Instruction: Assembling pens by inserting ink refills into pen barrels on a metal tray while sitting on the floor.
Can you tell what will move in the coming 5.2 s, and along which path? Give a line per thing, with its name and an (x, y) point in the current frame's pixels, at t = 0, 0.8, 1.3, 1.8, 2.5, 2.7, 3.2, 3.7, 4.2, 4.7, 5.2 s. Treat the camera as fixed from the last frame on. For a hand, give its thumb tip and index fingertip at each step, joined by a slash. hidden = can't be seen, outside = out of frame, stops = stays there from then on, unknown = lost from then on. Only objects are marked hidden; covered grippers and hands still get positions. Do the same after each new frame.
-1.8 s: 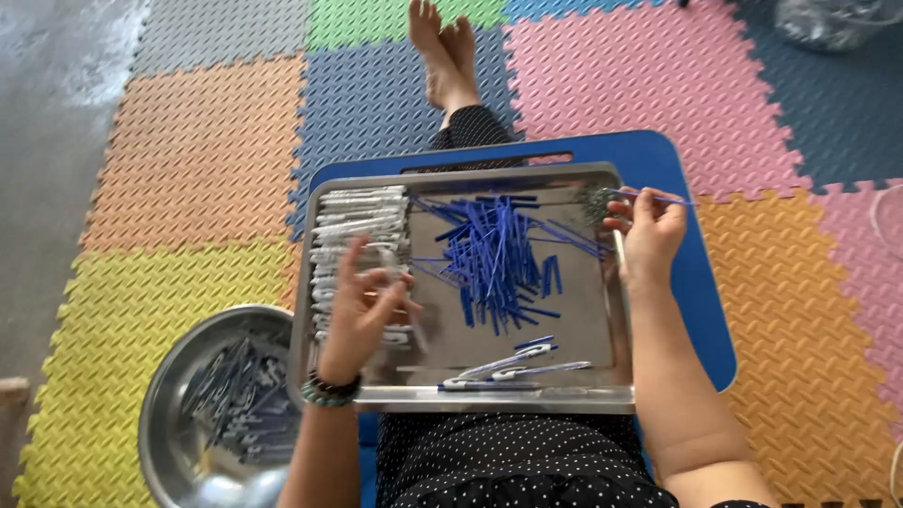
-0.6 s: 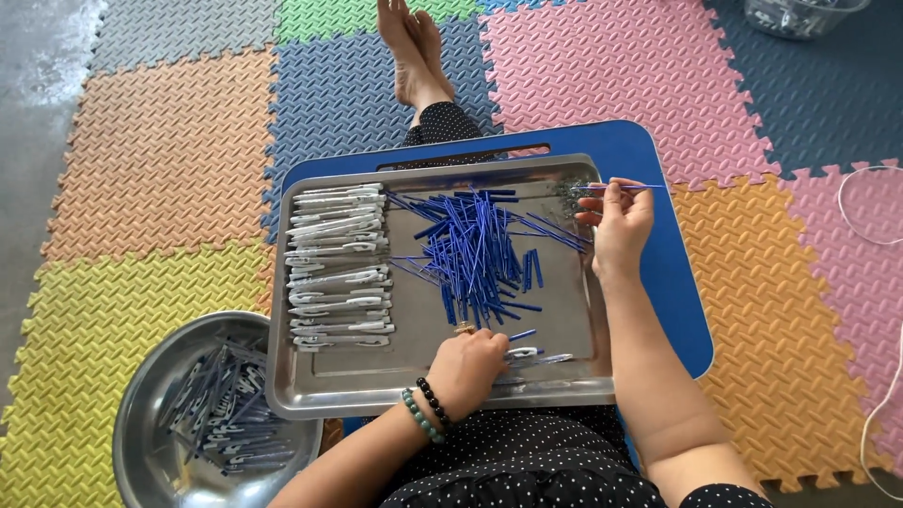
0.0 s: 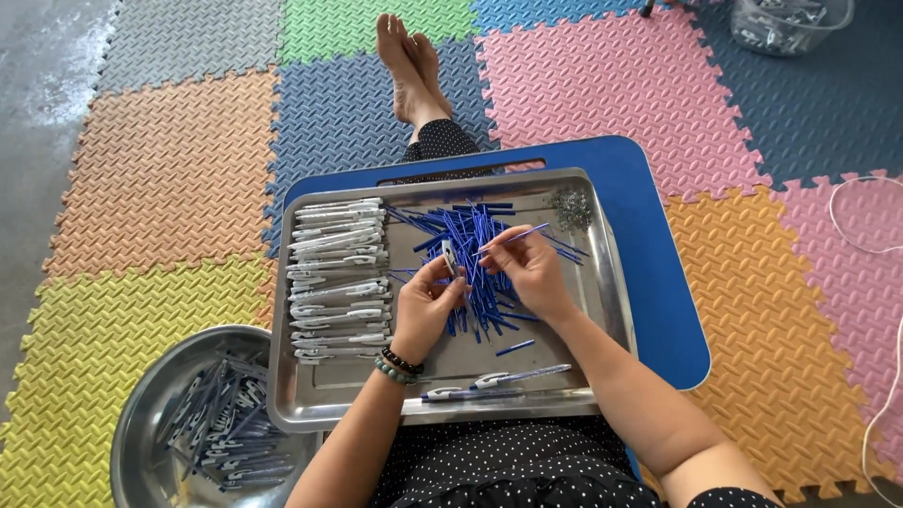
clear pen with white clip: (456, 275) (455, 279) (455, 279) (463, 294) (481, 323) (476, 319) (476, 316) (465, 318) (449, 317) stops
blue ink refill: (511, 238) (493, 264) (484, 284) hidden hidden hidden hidden hidden hidden hidden hidden
blue ink refill: hidden hidden hidden hidden hidden hidden hidden (493, 256) (539, 219) (617, 196) (624, 194)
left hand: (461, 281)/(451, 256) (466, 288)/(452, 265) (467, 287)/(451, 264) (468, 294)/(460, 270) (490, 328)/(491, 301) (485, 322)/(485, 294) (484, 320)/(481, 282) (473, 308)/(475, 279) (457, 297)/(465, 277) stops
right hand: (490, 247)/(495, 243) (462, 277)/(472, 272) (462, 284)/(461, 278) (475, 259)/(472, 241) (545, 207)/(528, 210) (541, 212)/(528, 215) (491, 253)/(491, 263) (492, 254)/(486, 258) (548, 208)/(540, 210) (620, 190)/(618, 191) (630, 190)/(629, 193)

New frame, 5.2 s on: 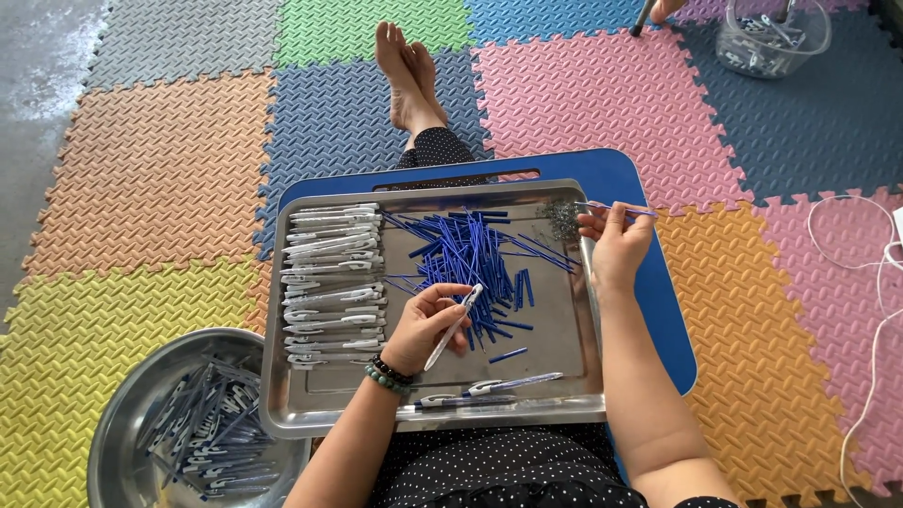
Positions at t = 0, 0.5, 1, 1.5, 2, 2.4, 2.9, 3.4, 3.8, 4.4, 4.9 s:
clear pen with white clip: (453, 326) (340, 323) (343, 366) hidden hidden hidden hidden hidden hidden hidden hidden
clear pen with white clip: (466, 401) (466, 401) (466, 401) (473, 392) (471, 350) (451, 289) (449, 293) (450, 295) (446, 286) (454, 314) (463, 334)
blue ink refill: (619, 207) (628, 208) (629, 204) (631, 207) (572, 218) (489, 264) (483, 270) (478, 279) (466, 307) hidden hidden
left hand: (460, 308)/(465, 287) (357, 323)/(362, 306) (359, 371)/(366, 363) (439, 403)/(431, 390) (448, 337)/(452, 319) (430, 270)/(434, 252) (433, 278)/(435, 252) (437, 278)/(437, 254) (435, 277)/(435, 256) (446, 287)/(449, 276) (468, 314)/(472, 304)
right hand: (624, 204)/(624, 207) (631, 202)/(631, 207) (631, 199)/(630, 203) (636, 203)/(627, 201) (548, 219)/(554, 219) (462, 276)/(470, 269) (455, 288)/(460, 280) (455, 295)/(456, 287) (452, 296)/(443, 290) (470, 267)/(463, 262) (508, 233)/(492, 241)

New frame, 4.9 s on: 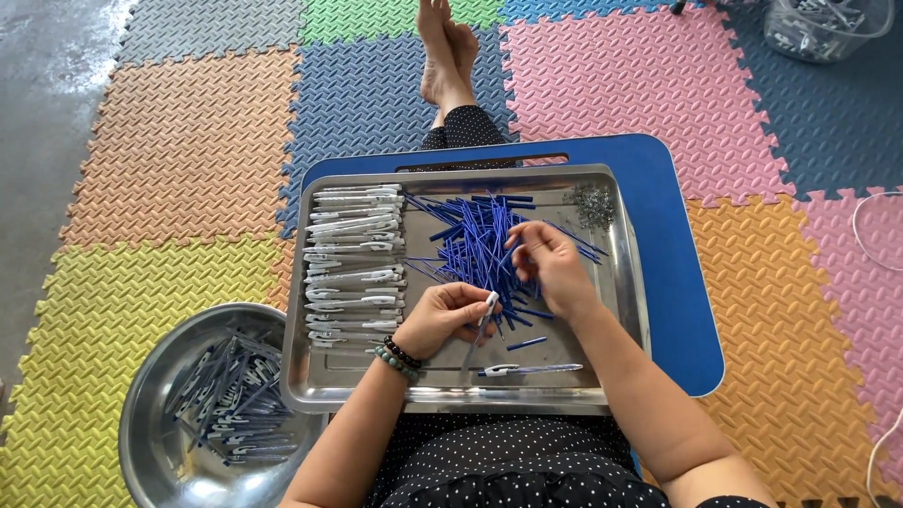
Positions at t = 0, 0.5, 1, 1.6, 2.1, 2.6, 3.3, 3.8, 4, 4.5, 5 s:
clear pen with white clip: (480, 327) (458, 313) (457, 317) (454, 337) (455, 331) (462, 339) (446, 315) (350, 310) (359, 311) hidden hidden
clear pen with white clip: (532, 368) (532, 368) (532, 368) (532, 368) (532, 368) (532, 368) (532, 368) (532, 368) (532, 368) (539, 369) (502, 309)
blue ink refill: hidden hidden hidden (488, 270) (491, 268) (534, 238) (635, 196) (637, 197) (640, 198) (654, 203) (567, 225)
left hand: (485, 306)/(489, 296) (452, 274)/(463, 269) (461, 282)/(470, 283) (460, 294)/(465, 290) (460, 292)/(465, 288) (463, 294)/(467, 290) (439, 273)/(442, 248) (370, 313)/(373, 303) (382, 314)/(384, 300) (502, 373)/(501, 356) (486, 302)/(486, 290)
right hand: (529, 224)/(512, 232) (497, 252)/(488, 246) (481, 271)/(479, 277) (505, 257)/(492, 254) (498, 267)/(491, 263) (511, 245)/(521, 237) (630, 186)/(642, 194) (630, 191)/(643, 193) (634, 191)/(646, 194) (674, 194)/(654, 195) (538, 229)/(542, 228)

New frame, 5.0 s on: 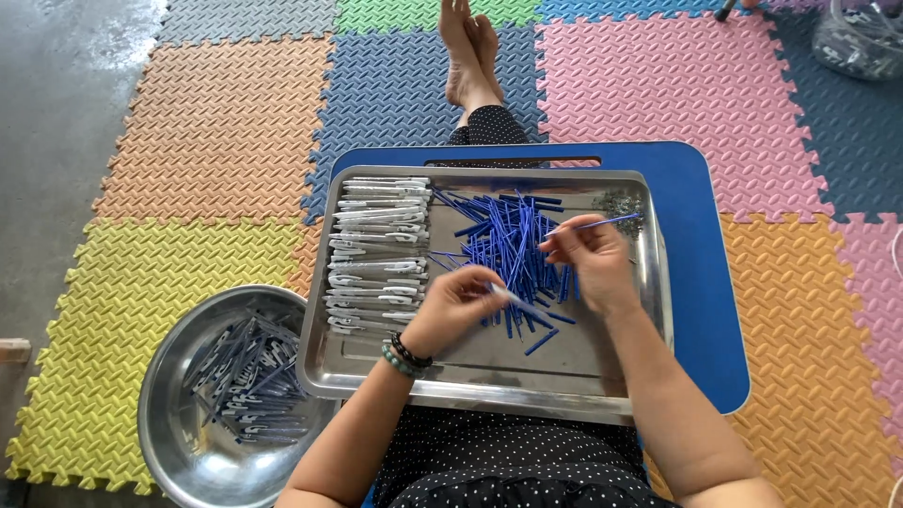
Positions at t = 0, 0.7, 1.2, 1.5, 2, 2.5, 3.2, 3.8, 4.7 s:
clear pen with white clip: (522, 306) (485, 285) (484, 286) (482, 284) (477, 290) (490, 326) (473, 322) (475, 295) (458, 322)
blue ink refill: (591, 226) (525, 266) (523, 270) (515, 281) hidden hidden hidden hidden hidden
left hand: (504, 299)/(505, 287) (468, 263)/(477, 243) (469, 263)/(477, 244) (470, 264)/(475, 245) (463, 262)/(471, 244) (495, 286)/(495, 277) (476, 275)/(488, 267) (473, 274)/(479, 279) (471, 281)/(477, 280)
right hand: (562, 228)/(566, 228) (489, 281)/(493, 273) (487, 285)/(489, 278) (486, 285)/(488, 281) (504, 284)/(515, 229) (507, 265)/(505, 275) (511, 255)/(510, 241) (497, 275)/(490, 287) (523, 252)/(515, 253)

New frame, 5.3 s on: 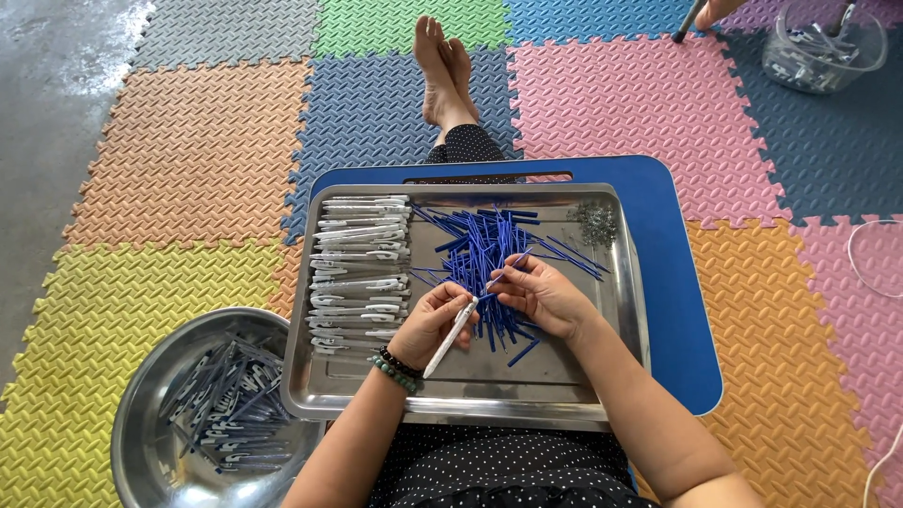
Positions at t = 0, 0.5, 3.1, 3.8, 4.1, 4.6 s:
blue ink refill: (508, 270) (648, 213) hidden (681, 229) (686, 238) (666, 235)
bunch of clear pens: hidden hidden (240, 397) (404, 306) (547, 398) (535, 377)
left hand: (459, 297)/(466, 296) (457, 297)/(463, 295) (248, 384)/(252, 392) (389, 352)/(389, 322) (521, 390)/(521, 379) (516, 392)/(518, 346)
right hand: (510, 267)/(510, 261) (636, 207)/(647, 207) (632, 185)/(626, 186) (668, 226)/(674, 222) (673, 234)/(676, 231) (656, 234)/(660, 229)

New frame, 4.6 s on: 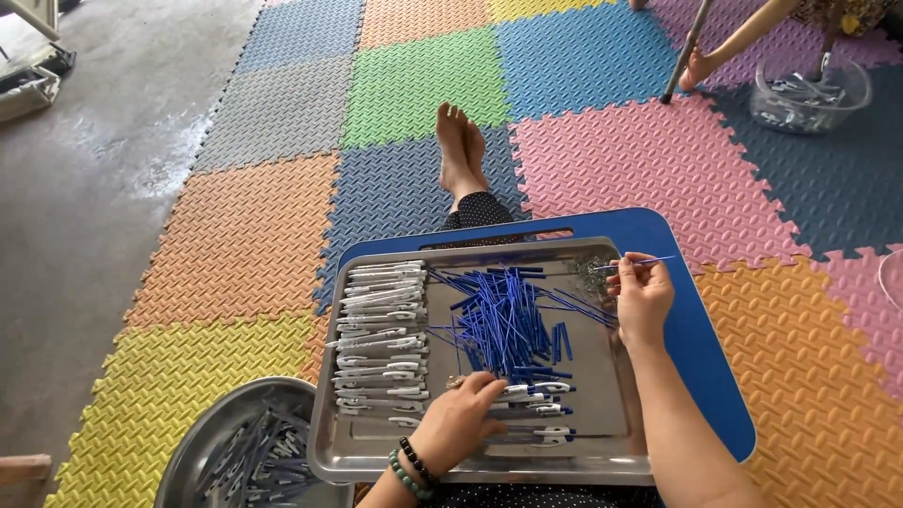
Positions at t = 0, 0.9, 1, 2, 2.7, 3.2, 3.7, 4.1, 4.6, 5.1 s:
blue ink refill: (634, 262) (518, 301) (525, 301) (521, 311) (515, 330) (522, 305) (518, 315) (507, 344) (520, 322) (513, 341)
left hand: (504, 427)/(504, 380) (484, 339)/(487, 316) stops
right hand: (624, 262)/(627, 257) (517, 300)/(514, 303) (521, 299)/(518, 299) (485, 322)/(492, 316) (486, 328)/(482, 324) (489, 319)/(497, 309) (487, 323)/(494, 320) (490, 335)/(486, 333) (485, 325)/(494, 323) (487, 335)/(487, 333)

